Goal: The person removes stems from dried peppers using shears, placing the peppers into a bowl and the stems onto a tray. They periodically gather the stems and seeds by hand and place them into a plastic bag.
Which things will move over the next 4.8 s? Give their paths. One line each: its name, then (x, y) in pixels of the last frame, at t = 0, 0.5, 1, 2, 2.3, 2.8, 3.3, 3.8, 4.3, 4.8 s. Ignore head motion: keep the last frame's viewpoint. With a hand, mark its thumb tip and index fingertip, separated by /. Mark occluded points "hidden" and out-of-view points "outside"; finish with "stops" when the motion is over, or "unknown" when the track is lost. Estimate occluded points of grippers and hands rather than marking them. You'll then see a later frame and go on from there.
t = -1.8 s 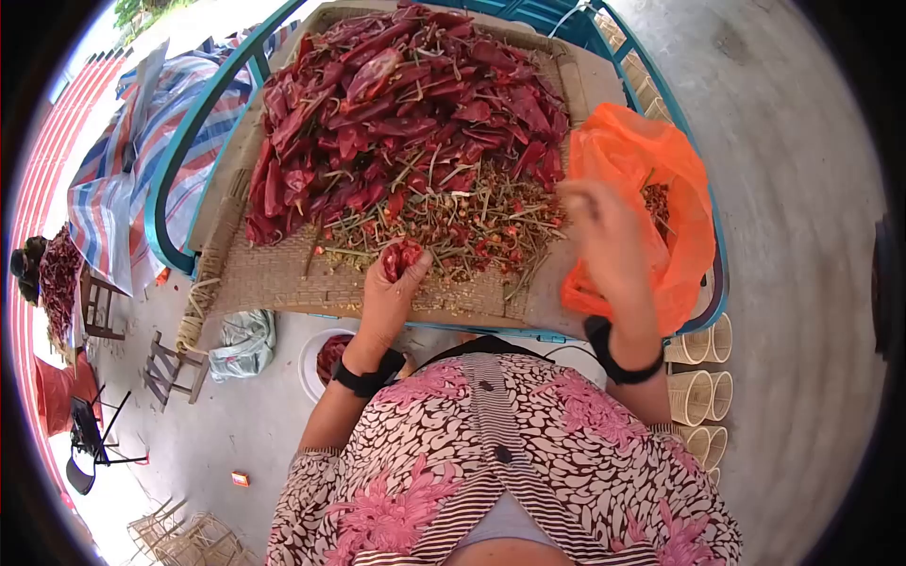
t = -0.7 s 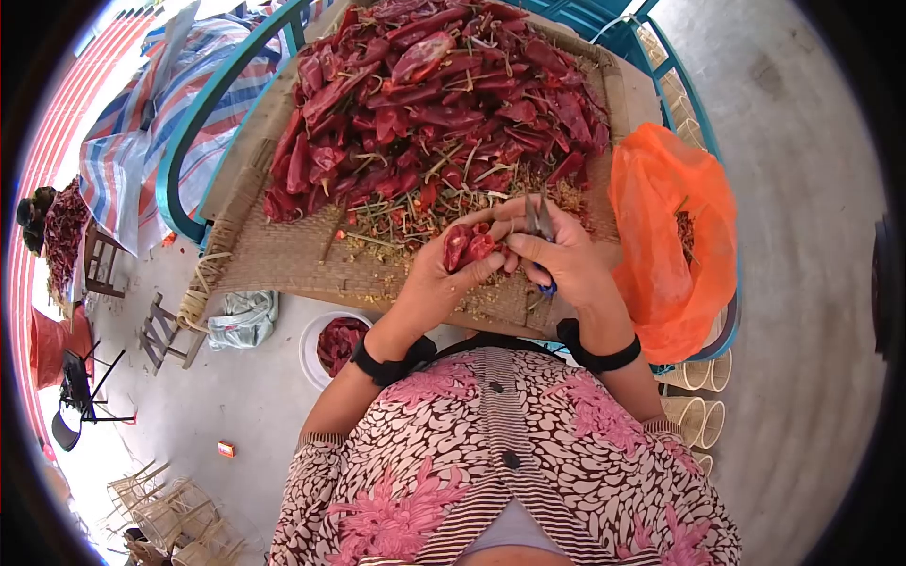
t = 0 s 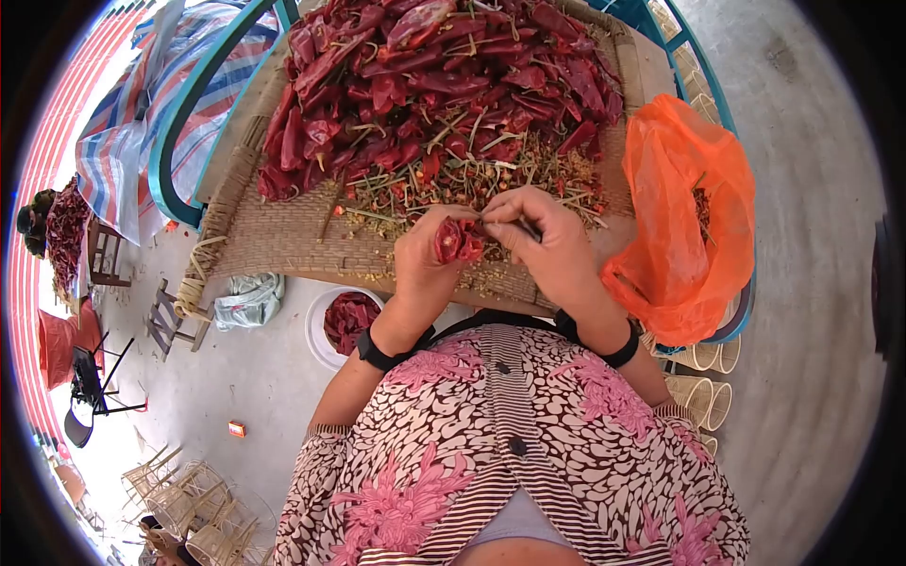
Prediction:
blue-handled shears: (529, 226) (533, 226) (740, 243) (589, 165) (550, 217) (534, 220) (519, 235) (509, 256) (494, 252) (520, 245)
bunch of dried red peppers: (457, 239) (443, 226) (458, 248) (413, 223) (448, 236) (428, 231) (441, 241) stops
left hand: (473, 241)/(468, 221) (483, 233)/(470, 225) (505, 284)/(489, 250) (450, 229)/(436, 221) (482, 243)/(475, 204) (463, 239)/(452, 211) (479, 248)/(465, 217) (472, 255)/(467, 232) (473, 253)/(467, 249) (476, 258)/(469, 245)
right hand: (490, 231)/(491, 220) (500, 213)/(497, 214) (726, 198)/(723, 193) (573, 161)/(574, 155) (521, 211)/(505, 196) (488, 232)/(483, 203) (476, 230)/(482, 218) (482, 250)/(474, 228) (476, 240)/(480, 222) (504, 217)/(494, 213)

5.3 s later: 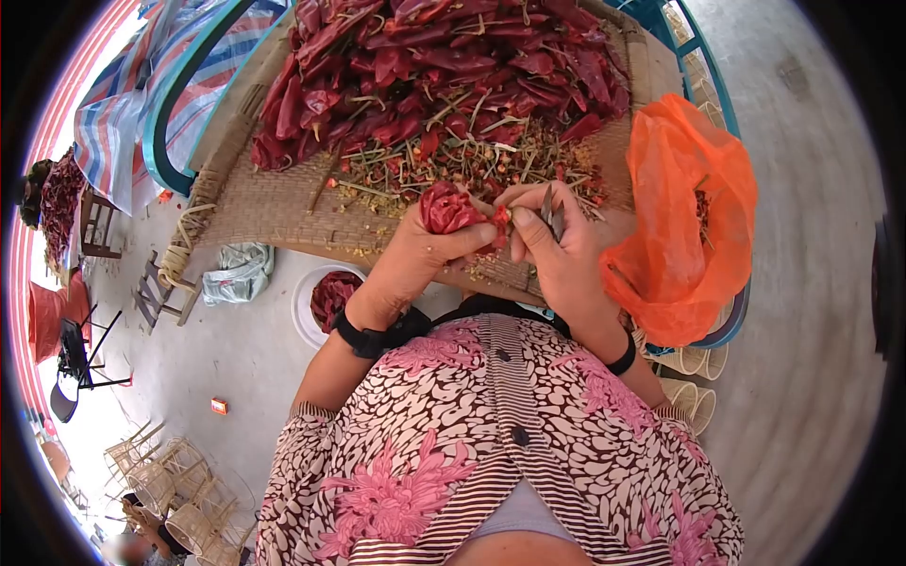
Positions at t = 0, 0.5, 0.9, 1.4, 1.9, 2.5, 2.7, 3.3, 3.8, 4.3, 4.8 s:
blue-handled shears: (551, 218) (664, 235) (705, 205) (583, 182) (565, 185) (524, 192) (521, 207) (529, 207) (523, 218) (509, 234) (515, 228)
bunch of dried red peppers: (452, 211) (416, 222) (389, 206) (392, 219) (439, 178) (425, 202) (427, 208) (455, 231) (448, 235) (447, 217) (444, 245)
left hand: (490, 232)/(481, 222) (452, 252)/(442, 232) (436, 213)/(428, 201) (432, 223)/(427, 211) (473, 185)/(459, 152) (455, 212)/(455, 189) (460, 222)/(458, 189) (482, 247)/(477, 227) (472, 247)/(471, 217) (482, 230)/(476, 217) (475, 274)/(475, 250)
right hand: (521, 205)/(513, 203) (651, 206)/(644, 206) (685, 187)/(680, 170) (576, 140)/(569, 130) (507, 239)/(484, 196) (480, 201)/(468, 193) (478, 207)/(471, 194) (494, 206)/(490, 206) (499, 203)/(485, 207) (486, 217)/(498, 211) (493, 200)/(486, 208)

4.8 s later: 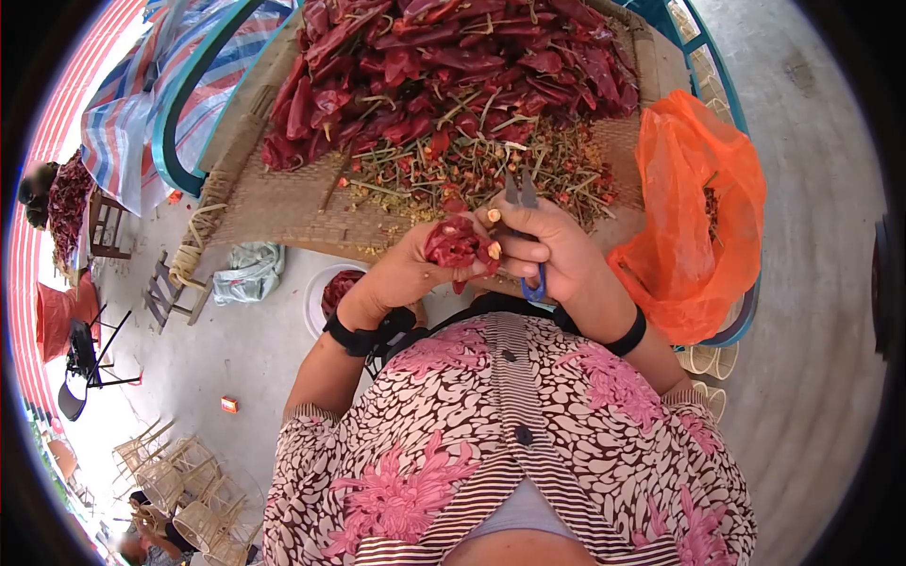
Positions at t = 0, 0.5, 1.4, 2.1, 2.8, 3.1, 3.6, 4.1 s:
blue-handled shears: (527, 226) (730, 215) (539, 113) (534, 105) (562, 243) (552, 258) (596, 223) (631, 233)
bunch of dried red peppers: (456, 243) (383, 201) (412, 207) (414, 204) (419, 207) (459, 205) (516, 231) (504, 223)
left hand: (486, 272)/(487, 248) (411, 201)/(419, 195) (452, 212)/(431, 195) (455, 214)/(436, 192) (463, 216)/(463, 198) (507, 223)/(500, 202) (557, 252)/(539, 211) (554, 231)/(538, 206)
right hand: (504, 199)/(497, 206) (729, 203)/(732, 192) (541, 124)/(544, 102) (516, 112)/(533, 102) (553, 171)/(548, 182) (530, 214)/(518, 222) (561, 225)/(562, 219) (596, 217)/(597, 215)

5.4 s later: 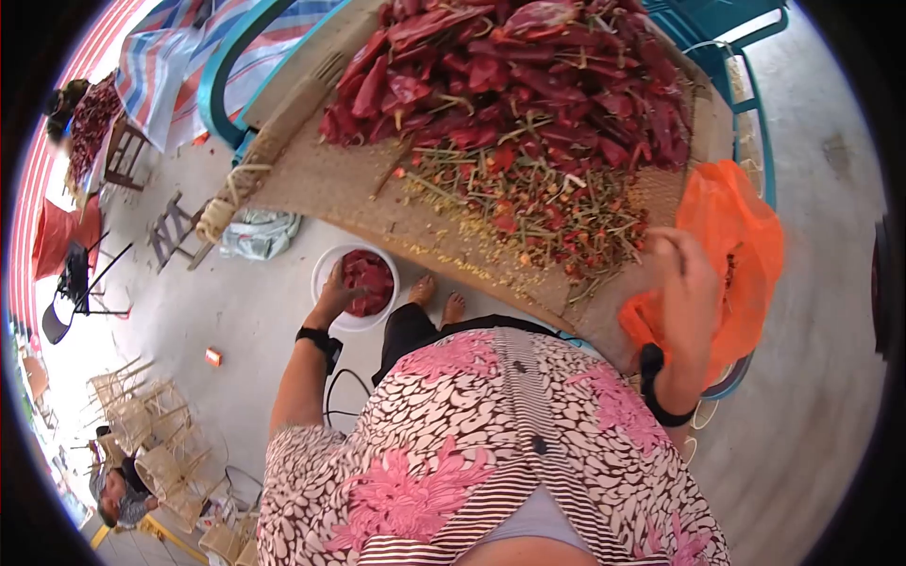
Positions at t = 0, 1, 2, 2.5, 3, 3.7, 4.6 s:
blue-handled shears: (677, 260) (623, 209) (592, 261) (786, 321) (608, 203) (652, 245) (614, 248)
bunch of dried red peppers: hidden (575, 194) (561, 249) (507, 252) (526, 239) (552, 222) (537, 189)
left hand: (366, 289)/(353, 266) (569, 220)/(589, 161) (555, 271)/(559, 260) (520, 262)/(524, 247) (544, 221)/(577, 191) (566, 228)/(582, 203) (573, 195)/(568, 193)
right hand: (661, 243)/(657, 233) (595, 200)/(588, 201) (586, 226)/(576, 232) (791, 285)/(783, 274) (608, 210)/(610, 189) (638, 213)/(633, 214) (593, 231)/(585, 218)

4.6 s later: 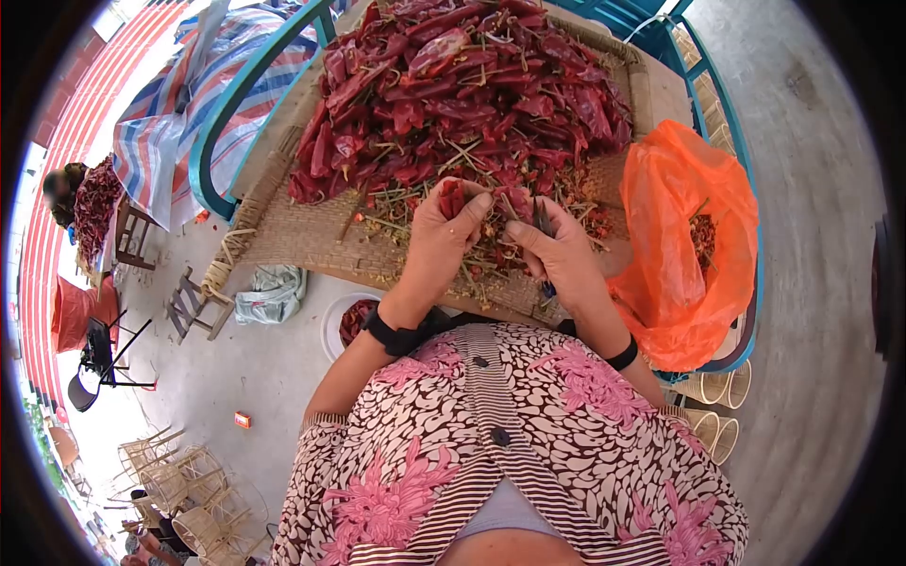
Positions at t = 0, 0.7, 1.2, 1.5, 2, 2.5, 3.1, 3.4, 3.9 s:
blue-handled shears: (542, 233) (561, 228) (545, 230) (534, 244) (543, 248) (590, 220) (570, 186) (554, 202) (523, 233)
bunch of dried red peppers: (453, 200) (456, 204) (464, 219) (467, 226) (473, 236) (462, 232) (455, 223) (471, 225) (477, 231)
left hand: (484, 196)/(483, 196) (483, 203)/(483, 206) (496, 227)/(494, 219) (498, 232)/(498, 225) (496, 239)/(503, 239) (484, 235)/(489, 227) (484, 218)/(490, 202) (496, 225)/(495, 195) (497, 236)/(492, 218)
right hand: (513, 222)/(510, 214) (527, 222)/(533, 187) (510, 226)/(514, 190) (511, 238)/(510, 217) (525, 222)/(521, 224) (576, 219)/(581, 209) (549, 187)/(554, 164) (508, 222)/(507, 204) (500, 227)/(500, 212)

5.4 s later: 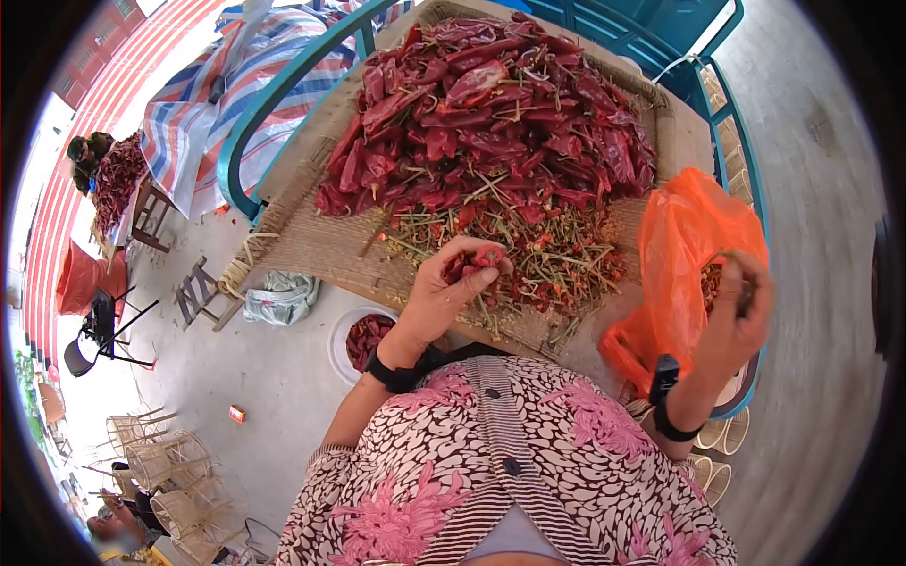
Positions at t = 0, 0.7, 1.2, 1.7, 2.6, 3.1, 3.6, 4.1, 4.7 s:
blue-handled shears: (745, 294) (523, 272) (512, 274) (506, 271) (514, 283) (491, 278) (483, 284) stops
bunch of dried red peppers: (470, 263) (455, 263) (456, 265) (466, 268) (438, 272) (435, 275) (431, 277) (436, 271) (439, 274)
left hand: (494, 271)/(497, 248) (478, 266)/(470, 248) (473, 271)/(468, 250) (472, 277)/(476, 260) (440, 266)/(446, 252) (430, 271)/(443, 261) (432, 270)/(440, 267) (435, 264)/(440, 262) (444, 269)/(448, 272)
right hand: (731, 264)/(732, 256) (520, 298)/(531, 257) (514, 294)/(523, 267) (508, 286)/(522, 281) (505, 307)/(512, 272) (497, 299)/(500, 263) (493, 306)/(489, 271) (490, 302)/(493, 267) (482, 298)/(487, 276)

